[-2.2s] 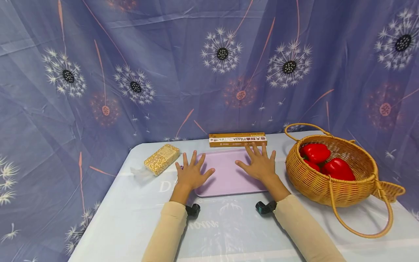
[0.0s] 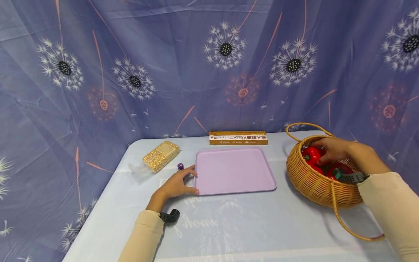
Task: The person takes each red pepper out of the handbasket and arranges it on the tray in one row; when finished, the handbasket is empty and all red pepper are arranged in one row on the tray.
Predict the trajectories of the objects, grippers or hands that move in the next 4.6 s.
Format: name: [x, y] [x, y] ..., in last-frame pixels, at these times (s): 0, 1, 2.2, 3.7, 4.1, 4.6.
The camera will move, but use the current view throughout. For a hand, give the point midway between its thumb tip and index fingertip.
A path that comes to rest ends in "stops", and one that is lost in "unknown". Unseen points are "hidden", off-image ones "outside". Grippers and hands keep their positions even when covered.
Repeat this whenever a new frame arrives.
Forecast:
red bell pepper: [314, 156] [322, 140] [229, 129] [204, 151] stops
right hand: [318, 157] [332, 138] [234, 128] [208, 149] stops

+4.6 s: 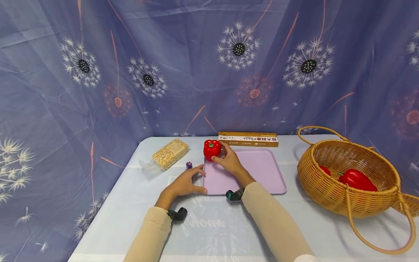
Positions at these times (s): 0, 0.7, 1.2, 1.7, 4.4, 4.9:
red bell pepper: [357, 180] [357, 180] [357, 180] [357, 180] hidden [353, 153]
right hand: [215, 151] [216, 151] [217, 149] [250, 116] unknown

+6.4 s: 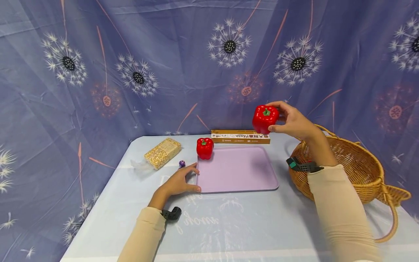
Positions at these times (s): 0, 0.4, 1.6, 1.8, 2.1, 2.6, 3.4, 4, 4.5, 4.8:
red bell pepper: [265, 119] [245, 127] [224, 146] stops
right hand: [269, 117] [248, 125] [228, 143] [227, 144] [227, 143] [226, 147] [228, 146] [260, 100] [321, 136] [320, 152]

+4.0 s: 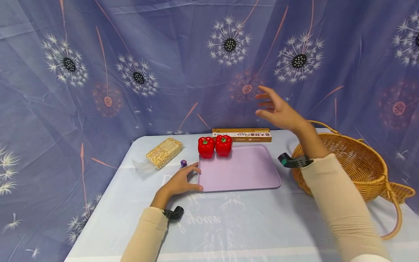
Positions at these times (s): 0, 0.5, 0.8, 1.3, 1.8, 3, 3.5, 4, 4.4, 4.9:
red bell pepper: [316, 164] [316, 164] [316, 164] [316, 164] [318, 164] [330, 155] [337, 129] [294, 114] [267, 118] [250, 132]
right hand: [260, 98] [323, 134] [322, 150] [316, 161] [317, 168] [338, 153] [347, 128] [302, 115] [272, 120] [253, 133]

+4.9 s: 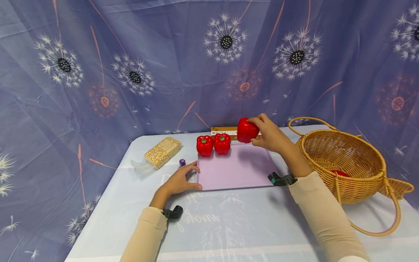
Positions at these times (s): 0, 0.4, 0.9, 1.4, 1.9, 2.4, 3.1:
red bell pepper: [247, 130] [241, 140] stops
right hand: [251, 131] [243, 140] stops

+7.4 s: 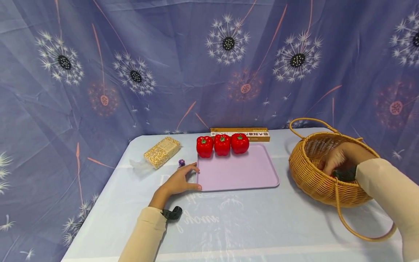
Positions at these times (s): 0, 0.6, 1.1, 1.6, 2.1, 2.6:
red bell pepper: hidden hidden hidden hidden [328, 141] [302, 112]

